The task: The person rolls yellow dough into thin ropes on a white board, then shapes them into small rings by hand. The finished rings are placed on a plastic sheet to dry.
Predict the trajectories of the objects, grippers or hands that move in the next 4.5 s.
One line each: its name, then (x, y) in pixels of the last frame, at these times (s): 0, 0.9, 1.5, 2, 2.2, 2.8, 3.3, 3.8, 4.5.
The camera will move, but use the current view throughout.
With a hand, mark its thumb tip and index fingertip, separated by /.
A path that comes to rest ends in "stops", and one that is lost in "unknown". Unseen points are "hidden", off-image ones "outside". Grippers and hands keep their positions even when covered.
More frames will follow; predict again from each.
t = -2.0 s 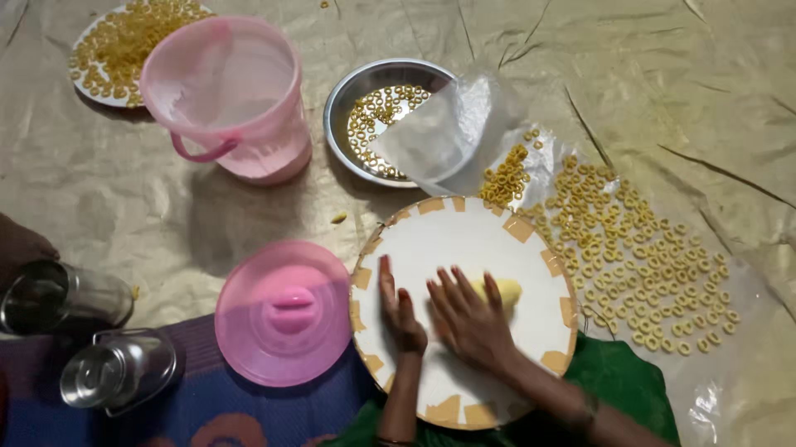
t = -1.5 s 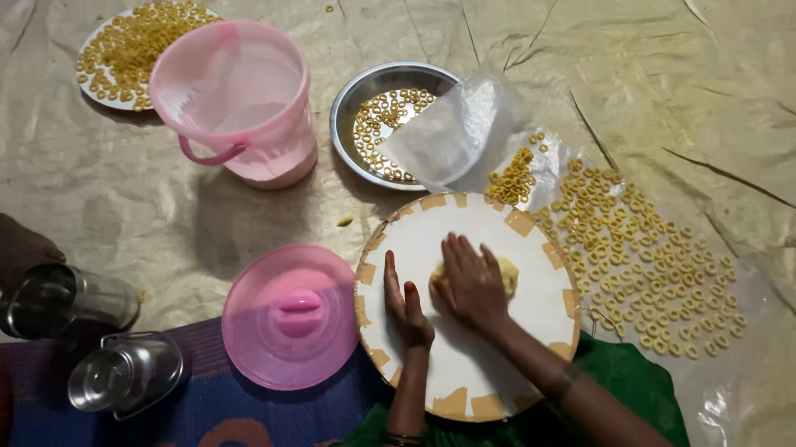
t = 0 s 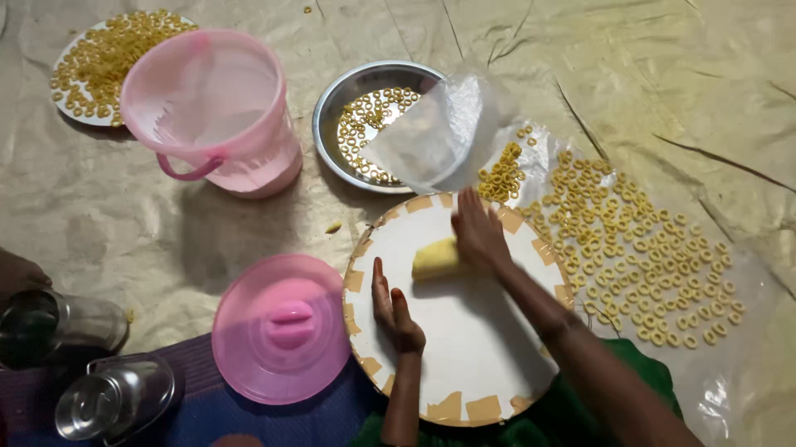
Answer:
yellow dough lump: (449, 258) (457, 254) (472, 295) (487, 303) (495, 250) (468, 298) (465, 313) (493, 271) (458, 274)
left hand: (393, 289)/(376, 261) (384, 294)/(371, 260) stops
right hand: (457, 216)/(466, 194) (402, 242)/(416, 211) (434, 335)/(431, 302) (452, 325)/(449, 298) (498, 243)/(491, 224) (455, 253)/(453, 229) (431, 344)/(437, 297) (506, 229)/(470, 249) (440, 229)/(443, 214)

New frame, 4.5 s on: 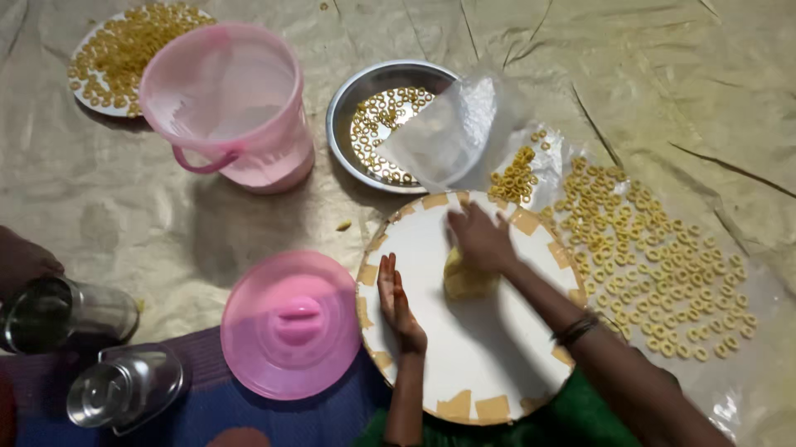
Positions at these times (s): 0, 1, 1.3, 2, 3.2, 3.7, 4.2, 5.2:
yellow dough lump: (470, 273) (472, 279) (466, 252) (462, 278) (481, 252) (460, 294) (467, 299) (477, 276)
right hand: (453, 228)/(457, 213) (427, 292)/(448, 272) (453, 229)/(458, 243) (467, 231)/(463, 222) (472, 279)/(495, 236) (445, 271)/(453, 234) (451, 297)/(463, 282) (419, 262)/(429, 215)

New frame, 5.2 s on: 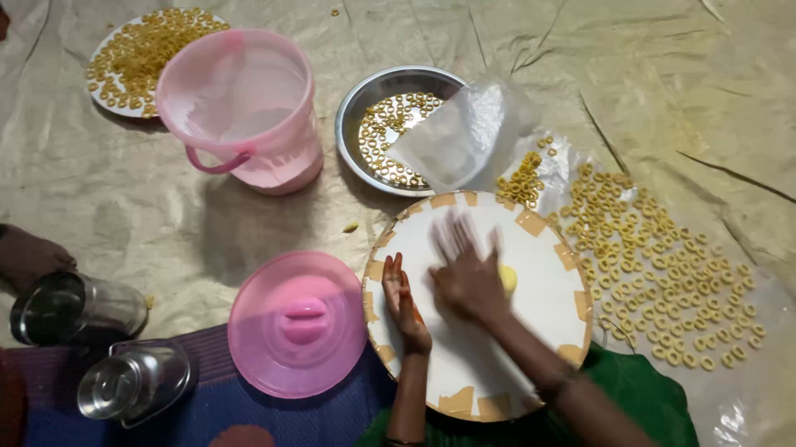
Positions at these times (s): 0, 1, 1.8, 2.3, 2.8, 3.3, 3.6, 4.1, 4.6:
pink plastic bucket: (243, 112) (243, 112) (288, 165) (291, 169) (301, 194) (312, 198) (308, 193) (300, 176) (277, 164)
left hand: (401, 290)/(389, 258) (331, 157)/(290, 119) (313, 213)/(313, 212) (305, 205)/(246, 221) (331, 261)/(274, 258) (335, 278)/(288, 263) (332, 272)/(294, 257) (329, 241)/(284, 241) (295, 219)/(245, 233)
right hand: (425, 265)/(435, 219) (451, 281)/(458, 260) (451, 284)/(458, 265) (459, 279)/(464, 243) (381, 221)/(368, 204) (326, 239)/(311, 216) (333, 251)/(334, 247) (341, 195)/(334, 191) (484, 282)/(483, 270)

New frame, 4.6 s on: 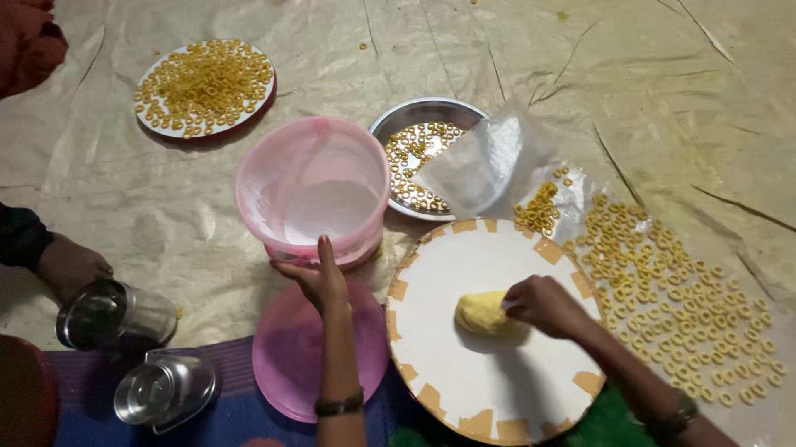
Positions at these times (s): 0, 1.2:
left hand: (327, 246)/(277, 258) (431, 315)/(416, 290)
right hand: (509, 316)/(508, 303) (456, 329)/(458, 287)

